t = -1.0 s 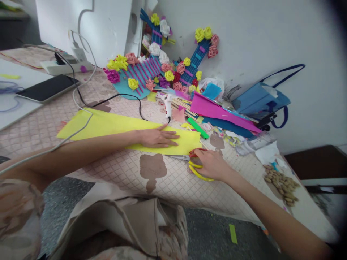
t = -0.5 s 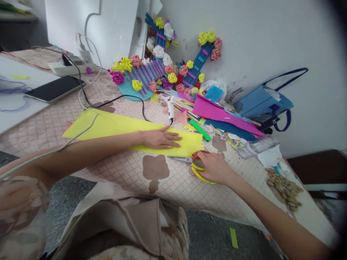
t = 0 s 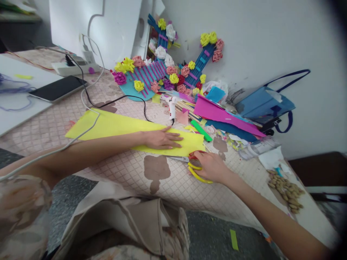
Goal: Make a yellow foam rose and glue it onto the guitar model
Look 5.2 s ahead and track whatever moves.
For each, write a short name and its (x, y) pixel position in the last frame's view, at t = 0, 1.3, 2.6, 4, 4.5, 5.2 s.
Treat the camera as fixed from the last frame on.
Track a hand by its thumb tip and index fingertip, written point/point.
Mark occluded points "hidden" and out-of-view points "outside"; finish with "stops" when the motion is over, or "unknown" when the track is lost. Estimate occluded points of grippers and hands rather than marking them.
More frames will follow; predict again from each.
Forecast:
red and yellow scissors: (190, 162) (191, 163) (188, 162) (181, 161) (178, 162) (186, 162)
large yellow sheet: (136, 129) (143, 132) (143, 132) (146, 136) (144, 136) (156, 139)
left hand: (172, 149)/(182, 148) (180, 151)/(189, 150) (180, 151)/(189, 150) (157, 148)/(169, 146) (158, 148)/(169, 147) (168, 151)/(178, 149)
right hand: (190, 169)/(193, 158) (191, 170)/(195, 160) (187, 169)/(192, 160) (180, 169)/(184, 157) (179, 169)/(183, 158) (187, 170)/(189, 160)

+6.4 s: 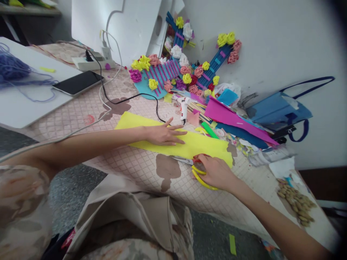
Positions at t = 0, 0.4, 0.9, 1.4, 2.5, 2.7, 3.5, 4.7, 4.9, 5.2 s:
red and yellow scissors: (194, 165) (189, 162) (189, 163) (183, 161) (178, 160) (180, 160) (192, 163) (185, 161) (184, 159) (178, 158)
large yellow sheet: (172, 140) (173, 141) (173, 140) (173, 141) (173, 141) (175, 141) (185, 144) stops
right hand: (194, 173)/(197, 161) (188, 171)/(192, 159) (189, 170)/(193, 159) (182, 169)/(187, 158) (178, 167)/(183, 156) (181, 168)/(185, 157) (193, 171)/(196, 161) (184, 169)/(189, 158) (183, 168)/(187, 156) (178, 167)/(183, 155)

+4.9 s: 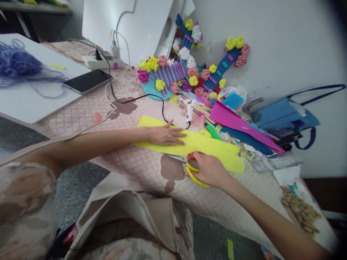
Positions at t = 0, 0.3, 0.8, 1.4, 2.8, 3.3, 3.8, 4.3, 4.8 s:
red and yellow scissors: (188, 161) (182, 160) (185, 161) (181, 160) (176, 159) (173, 157) (170, 158) (170, 158) (165, 155)
right hand: (187, 170)/(191, 159) (182, 169)/(187, 157) (185, 169)/(190, 158) (180, 169)/(186, 157) (175, 168)/(182, 158) (170, 166)/(179, 156) (167, 166)/(177, 156) (168, 168)/(176, 155) (163, 164)/(172, 152)

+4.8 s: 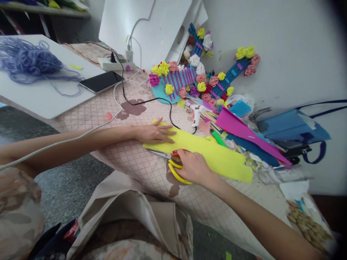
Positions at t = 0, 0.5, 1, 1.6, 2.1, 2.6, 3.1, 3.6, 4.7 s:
red and yellow scissors: (171, 158) (168, 156) (166, 160) (203, 176) (222, 158) (248, 148) (247, 135) (241, 133) (207, 156)
large yellow sheet: (198, 149) (198, 149) (198, 149) (197, 152) (192, 154) (205, 150) (205, 150) (202, 149) (179, 155)
narrow yellow strip: hidden hidden hidden (207, 157) (208, 150) (228, 140) (229, 136) (229, 135) (249, 140)
white hot glue gun: (197, 113) (197, 113) (197, 113) (197, 113) (197, 113) (197, 113) (197, 113) (197, 113) (204, 117)
left hand: (164, 142)/(175, 144) (163, 143)/(175, 144) (164, 142)/(175, 144) (174, 145)/(174, 141) (174, 138)/(172, 137) (193, 123)/(191, 123) (205, 140)/(209, 136) (186, 159)/(185, 160) (195, 121)/(196, 115)
right hand: (169, 167)/(178, 156) (167, 165)/(175, 154) (167, 169)/(173, 158) (204, 182)/(208, 174) (230, 165)/(226, 157) (250, 153)/(247, 144) (246, 136)/(251, 134) (241, 136)/(244, 131) (217, 129)/(215, 130)

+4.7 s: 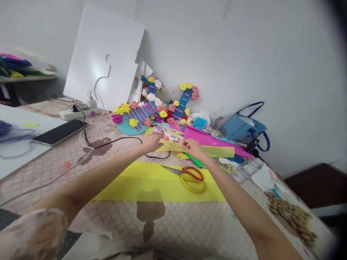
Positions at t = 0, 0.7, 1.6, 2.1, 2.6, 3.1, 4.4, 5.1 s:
white hot glue gun: (172, 138) (168, 141) (171, 130) (171, 130) (178, 127) (162, 135) (156, 132) (156, 133)
left hand: (163, 144)/(163, 139) (166, 157)/(169, 158) unknown
right hand: (184, 147)/(183, 148) (167, 142)/(171, 144) (169, 136)/(169, 138) (169, 138)/(171, 138) (173, 136)/(176, 136) (165, 145)/(165, 139) (160, 139)/(160, 134) (172, 144)/(170, 140)

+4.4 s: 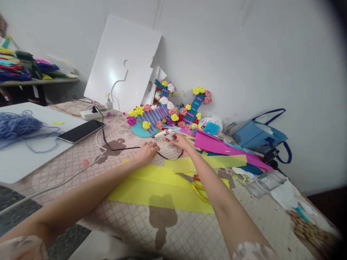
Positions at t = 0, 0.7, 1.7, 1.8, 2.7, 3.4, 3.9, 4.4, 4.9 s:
red and yellow scissors: (195, 181) (195, 181) (195, 181) (194, 181) (194, 181) (195, 181) (196, 181) (220, 178) (224, 181)
large yellow sheet: (168, 188) (168, 188) (168, 188) (168, 188) (168, 188) (171, 187) (170, 187) (169, 186) (154, 190)
left hand: (157, 152)/(159, 152) (144, 138)/(143, 134) (164, 163)/(165, 161) (167, 163)/(167, 161) (169, 155)/(170, 152) (143, 203)/(152, 198) (151, 203)/(154, 202) (151, 202)/(153, 207) (133, 205)/(141, 206)
right hand: (171, 142)/(171, 138) (185, 148)/(182, 145) (200, 190)/(201, 182) (200, 191)/(200, 182) (195, 152)/(195, 153) (203, 180)/(202, 176) (205, 189)/(202, 181) (227, 187)/(225, 180) (227, 184)/(228, 179)

